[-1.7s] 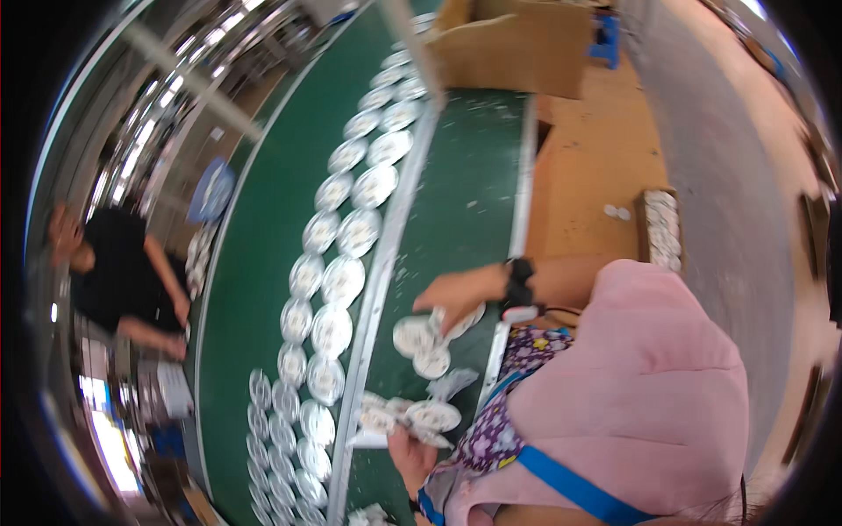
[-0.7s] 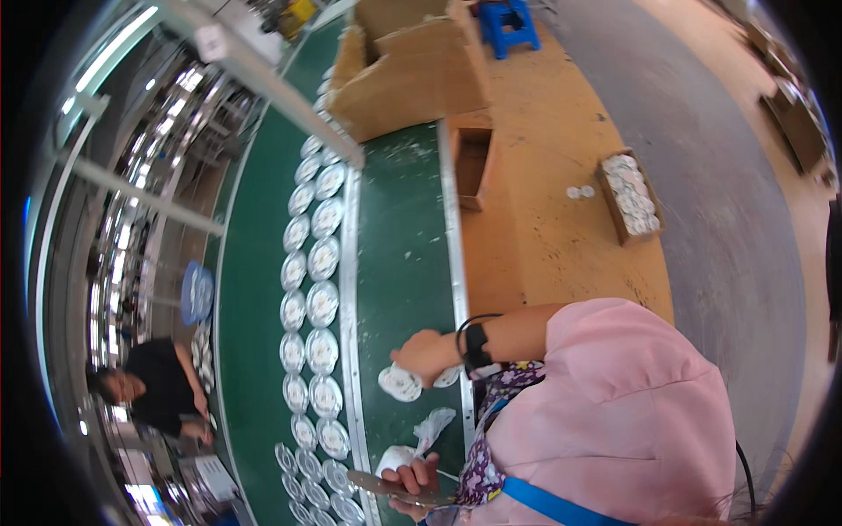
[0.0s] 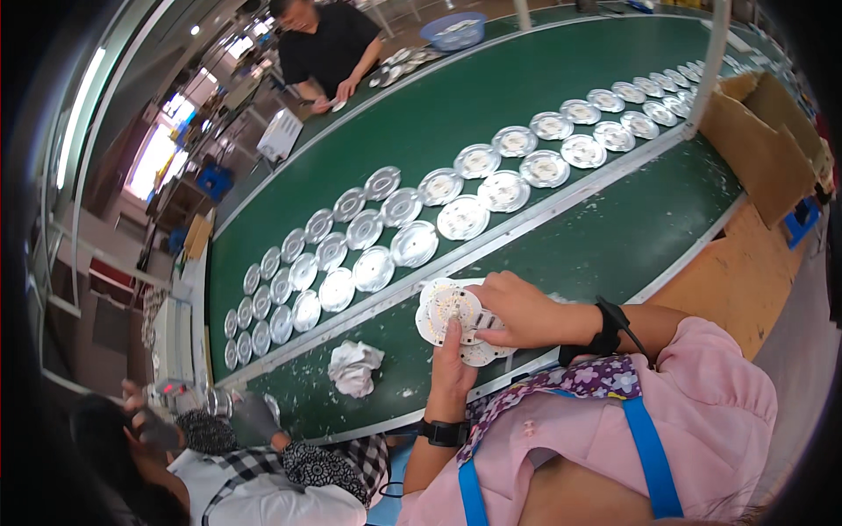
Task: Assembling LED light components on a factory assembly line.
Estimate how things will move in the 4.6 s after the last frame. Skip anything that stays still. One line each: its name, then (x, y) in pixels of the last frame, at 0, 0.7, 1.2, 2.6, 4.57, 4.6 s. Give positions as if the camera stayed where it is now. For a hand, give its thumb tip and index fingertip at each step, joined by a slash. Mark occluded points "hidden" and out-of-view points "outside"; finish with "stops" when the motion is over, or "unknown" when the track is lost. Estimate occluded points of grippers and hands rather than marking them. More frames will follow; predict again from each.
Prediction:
bunch of white round LED boards: (458, 321) (404, 336) (407, 318) (404, 328) (401, 334) (401, 334)
white round LED board: hidden (431, 296) (450, 280) (420, 248) stops
left hand: (456, 319)/(459, 300) (401, 341)/(397, 309) (401, 327)/(400, 301) (399, 335)/(403, 315) (396, 343)/(402, 322) (396, 343)/(401, 322)
right hand: (481, 330)/(469, 294) (456, 306)/(453, 292) (440, 278)/(449, 277) (427, 233)/(427, 223) (444, 262)/(433, 256) (446, 263)/(432, 256)

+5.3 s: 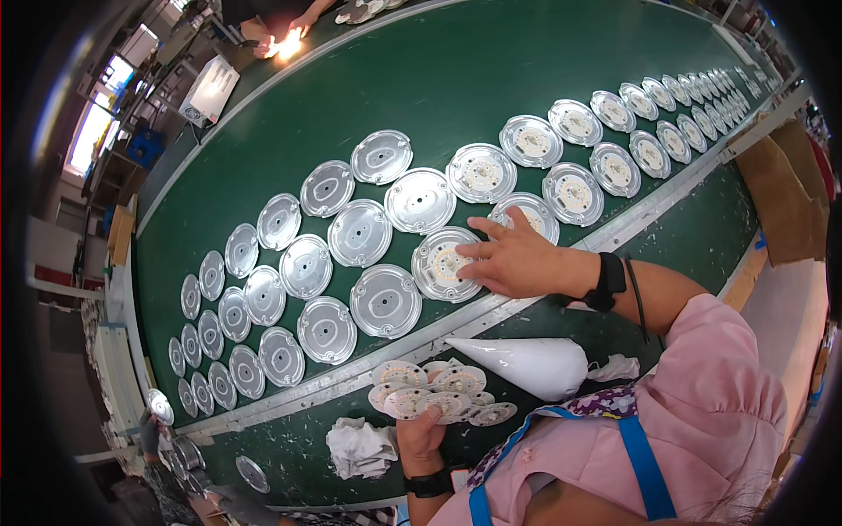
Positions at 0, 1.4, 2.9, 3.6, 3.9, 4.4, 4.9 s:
bunch of white round LED boards: (435, 392) (420, 405) hidden (410, 411) stops
white round LED board: hidden (413, 212) (418, 196) stops
left hand: (436, 411)/(426, 370) (420, 419)/(405, 382) unknown
right hand: (487, 282)/(470, 274) (408, 196)/(408, 190) (451, 225)/(436, 217) (454, 219)/(438, 217) stops

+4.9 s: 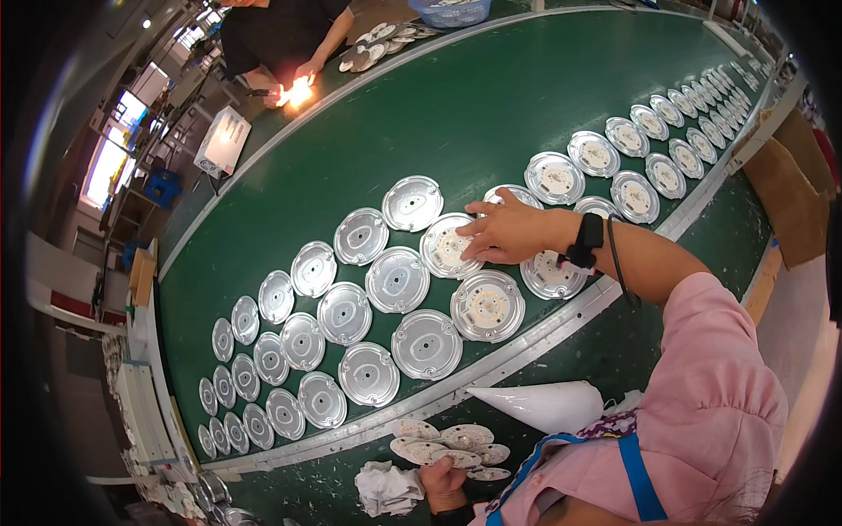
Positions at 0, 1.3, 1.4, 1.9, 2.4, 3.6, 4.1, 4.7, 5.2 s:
bunch of white round LED boards: (447, 448) hidden hidden hidden (712, 355) (437, 463) (394, 432) (425, 417) (426, 410)
white round LED board: (455, 246) hidden hidden hidden hidden (471, 237) stops
white round LED board: hidden hidden hidden hidden (719, 398) (490, 430) (509, 207) (431, 202) (432, 199)
left hand: (443, 460)/(430, 427) (637, 329)/(652, 319) (646, 326)/(655, 315) (696, 290)/(688, 264) (726, 364)/(706, 319) (461, 477)/(429, 443) (393, 449)/(390, 410) (425, 423)/(409, 389) (426, 418)/(411, 386)
right hand: (486, 258)/(473, 259) (786, 395)/(793, 373) unknown

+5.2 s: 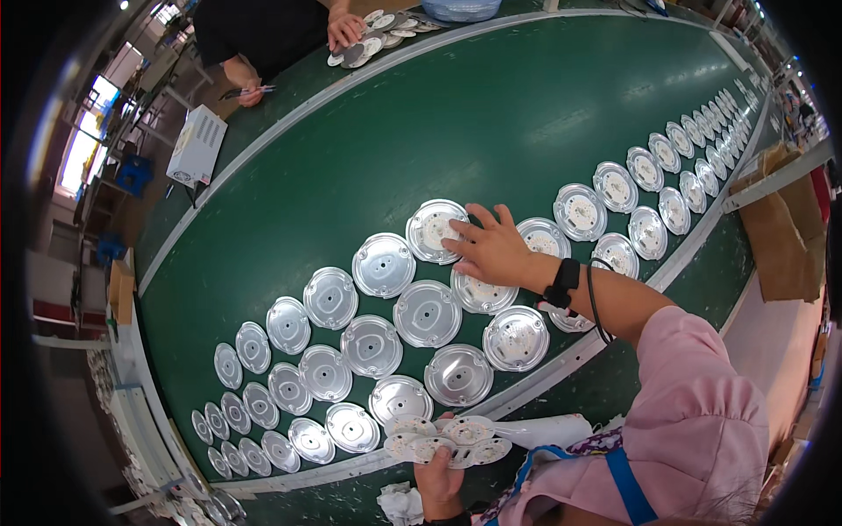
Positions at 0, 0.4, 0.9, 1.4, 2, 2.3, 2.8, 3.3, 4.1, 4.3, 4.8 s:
right hand: (460, 265)/(450, 244) (461, 258)/(450, 244) (460, 253)/(450, 241) (462, 251)/(451, 244) (464, 249)/(452, 243) (464, 249)/(452, 242) (465, 249)/(453, 242) (466, 251)/(452, 244) (466, 249)/(454, 243) (465, 248)/(453, 243) (462, 265)/(451, 251)

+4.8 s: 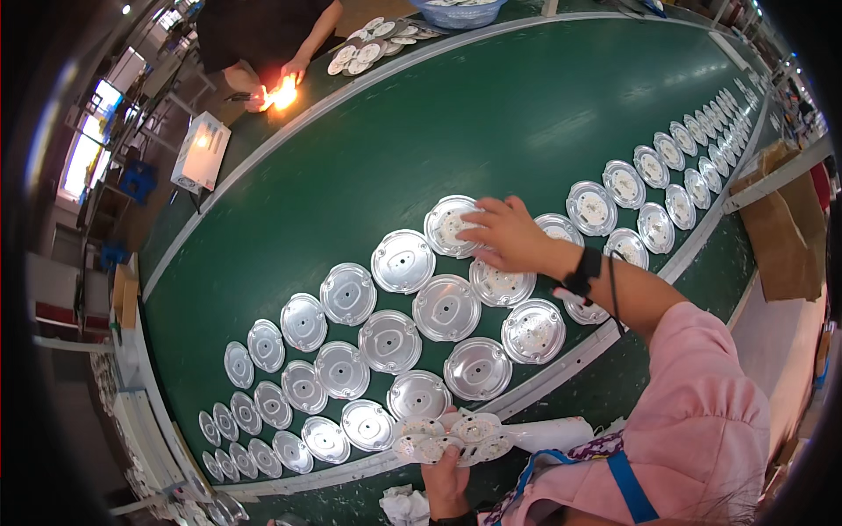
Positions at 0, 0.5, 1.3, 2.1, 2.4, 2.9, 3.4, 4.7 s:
bunch of white round LED boards: (451, 438) (453, 418) (443, 436) (440, 442) (439, 443) (437, 444) hidden (433, 444)
white round LED board: hidden (469, 380) (433, 250) (403, 262) stops
left hand: (456, 447)/(438, 414) (447, 431)/(445, 385) (438, 446)/(430, 417) (437, 450)/(425, 422) stops
right hand: (478, 259)/(467, 245) (475, 396)/(467, 384) (422, 241)/(420, 229) (429, 282)/(417, 266) (430, 278)/(419, 265) stops

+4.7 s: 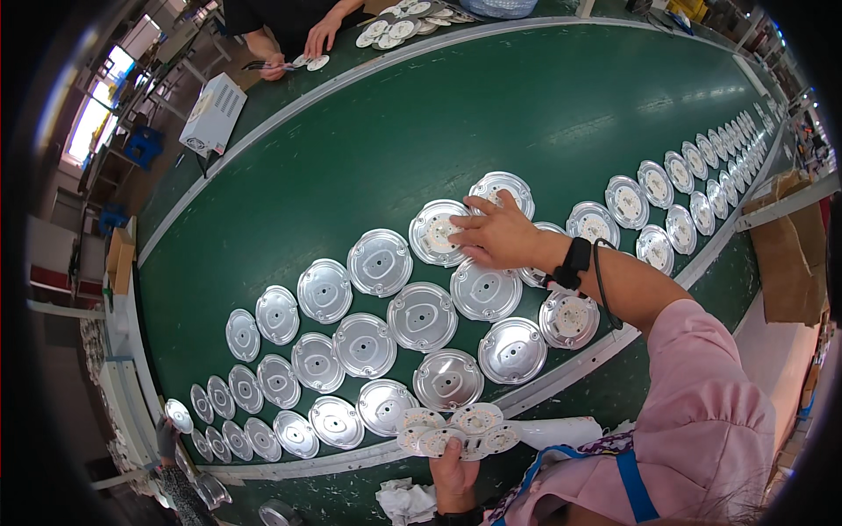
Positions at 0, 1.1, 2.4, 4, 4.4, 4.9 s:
bunch of white round LED boards: (458, 431) (441, 420) (453, 454) stops
white round LED board: hidden hidden (501, 366) (484, 285) stops
left hand: (455, 441)/(443, 411) (436, 428)/(424, 402) (449, 460)/(442, 437) (461, 458)/(450, 440) stops
right hand: (470, 250)/(458, 241) (466, 359)/(452, 347) (502, 361)/(501, 342) (505, 309)/(496, 295) stops

